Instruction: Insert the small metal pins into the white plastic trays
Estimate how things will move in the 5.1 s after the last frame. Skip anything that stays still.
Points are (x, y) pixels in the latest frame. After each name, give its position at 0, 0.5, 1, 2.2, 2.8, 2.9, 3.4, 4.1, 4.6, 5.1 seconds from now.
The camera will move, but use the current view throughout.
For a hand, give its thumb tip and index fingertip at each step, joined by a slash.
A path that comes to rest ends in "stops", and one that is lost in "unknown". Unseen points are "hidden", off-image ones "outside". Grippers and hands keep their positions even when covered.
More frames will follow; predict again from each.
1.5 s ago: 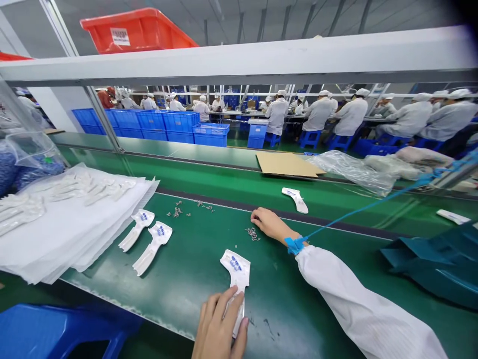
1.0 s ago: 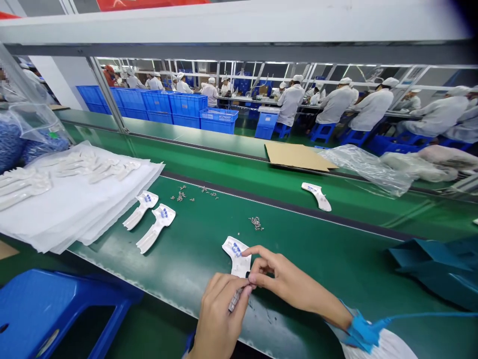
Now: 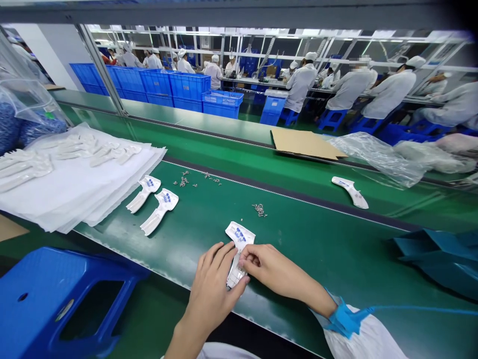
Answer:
white plastic tray with blue print: (240, 249) (236, 247) (241, 250) (239, 246) (238, 244) (238, 244) (237, 243) (262, 213) (314, 166) (390, 183)
white plastic tray with blue print: (161, 208) (161, 208) (161, 208) (161, 208) (161, 208) (161, 208) (161, 208) (161, 208) (185, 223) (264, 258)
left hand: (241, 275)/(241, 250) (244, 276)/(242, 252) (244, 274)/(241, 252) (244, 278)/(243, 258) (245, 278)/(244, 259) (245, 278)/(244, 259) (245, 279)/(245, 260) (218, 248)/(216, 227) (185, 243)/(187, 233) (258, 293)/(268, 271)
right hand: (241, 260)/(245, 270) (242, 261)/(247, 261) (271, 218)/(266, 214) (249, 261)/(249, 271) (248, 259)/(250, 269) (251, 261)/(250, 270) (247, 260)/(249, 263) (259, 222)/(266, 223) (282, 185)/(280, 182) (270, 216)/(267, 219)

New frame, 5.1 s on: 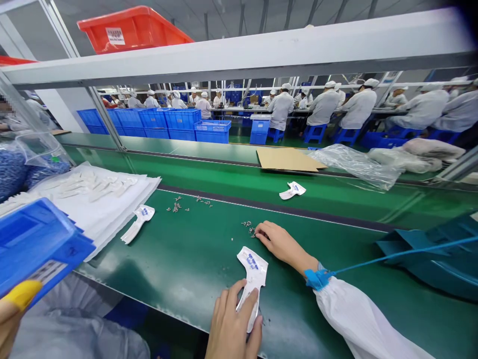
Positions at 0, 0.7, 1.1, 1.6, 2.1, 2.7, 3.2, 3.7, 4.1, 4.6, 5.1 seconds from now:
white plastic tray with blue print: (253, 276) (257, 282) (255, 282) (254, 293) (254, 293) (249, 288) (251, 286) (248, 282) (246, 258) (237, 266) (236, 267)
left hand: (252, 316)/(259, 291) (243, 267)/(248, 257) (244, 271)/(250, 262) (249, 274)/(253, 264) (242, 268)/(245, 270) (254, 300)/(251, 276) (261, 327)/(254, 289) (257, 320)/(246, 283) (237, 296)/(246, 288) (239, 292)/(235, 291) (244, 304)/(252, 287)
right hand: (259, 233)/(256, 236) (265, 234)/(259, 236) (267, 233)/(260, 234) (249, 261)/(242, 252) (246, 264)/(250, 272) (254, 284)/(259, 291) (260, 298)/(260, 305) (257, 292)/(255, 296) (248, 276)/(244, 277) (256, 295)/(252, 284) (265, 305)/(263, 309)

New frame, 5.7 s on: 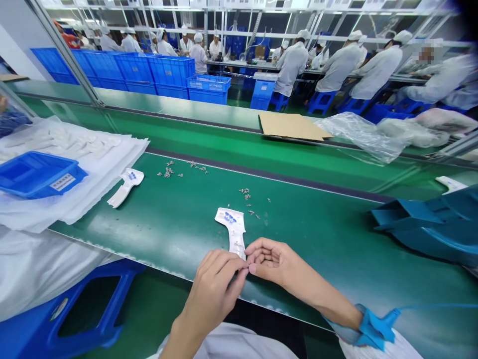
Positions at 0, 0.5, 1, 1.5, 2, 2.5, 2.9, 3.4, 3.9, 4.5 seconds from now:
left hand: (243, 270)/(250, 270) (237, 260)/(237, 240) (238, 260)/(237, 239) (239, 261)/(237, 240) (238, 260)/(237, 240) (236, 258)/(236, 241) (242, 255)/(247, 252) (235, 252)/(242, 249) (234, 250)/(239, 249) (236, 255)/(241, 261)
right hand: (245, 266)/(245, 257) (239, 242)/(236, 238) (236, 240)/(229, 238) (236, 242)/(229, 237) (246, 227)/(244, 223) (267, 207)/(265, 208) (240, 247)/(241, 239) (236, 248)/(238, 251) (237, 244)/(238, 251) (239, 247)/(242, 253)

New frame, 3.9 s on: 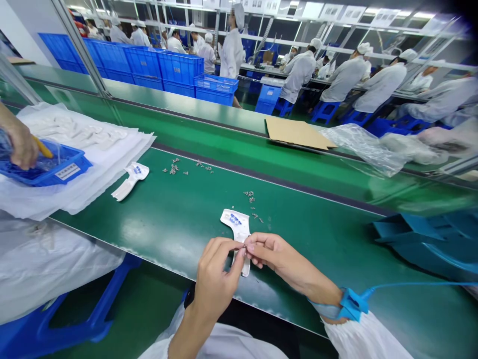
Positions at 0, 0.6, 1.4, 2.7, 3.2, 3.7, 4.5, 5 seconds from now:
white plastic tray with blue print: (240, 230) (238, 231) (237, 232) (367, 178) stops
white plastic tray with blue print: (131, 178) (131, 178) (131, 178) (166, 213) (233, 235) (236, 233) (231, 234) (231, 234)
left hand: (239, 251)/(245, 250) (242, 256)/(246, 262) (243, 263)/(243, 241) (173, 240)/(175, 223) (234, 266)/(243, 247) (235, 251)/(246, 239) (234, 255)/(238, 252) (226, 257)/(229, 254)
right hand: (245, 246)/(244, 252) (245, 248)/(247, 255) (244, 245)/(247, 247) (268, 198)/(265, 195) (264, 223)/(263, 229) (252, 232)/(247, 232) (235, 244)/(236, 251) (228, 244)/(226, 252)

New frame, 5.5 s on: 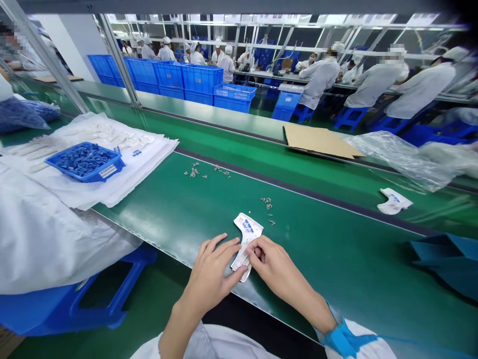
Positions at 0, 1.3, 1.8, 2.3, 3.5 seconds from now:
left hand: (242, 267)/(245, 249) (244, 263)/(244, 252) (252, 261)/(253, 256) (252, 264)/(258, 261) (258, 268)/(257, 254)
right hand: (248, 249)/(248, 257) (274, 224)/(273, 224) (260, 247)/(258, 257) (254, 255)/(255, 261) (262, 251)/(259, 256)

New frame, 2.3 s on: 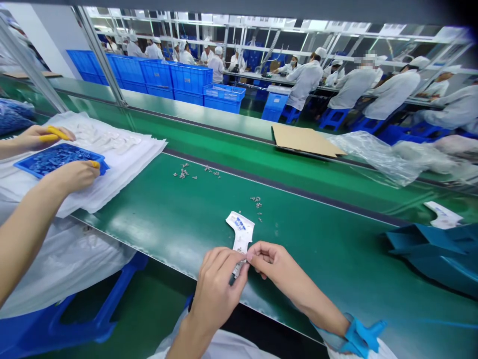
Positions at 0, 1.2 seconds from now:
right hand: (243, 255)/(245, 261) (252, 251)/(249, 256)

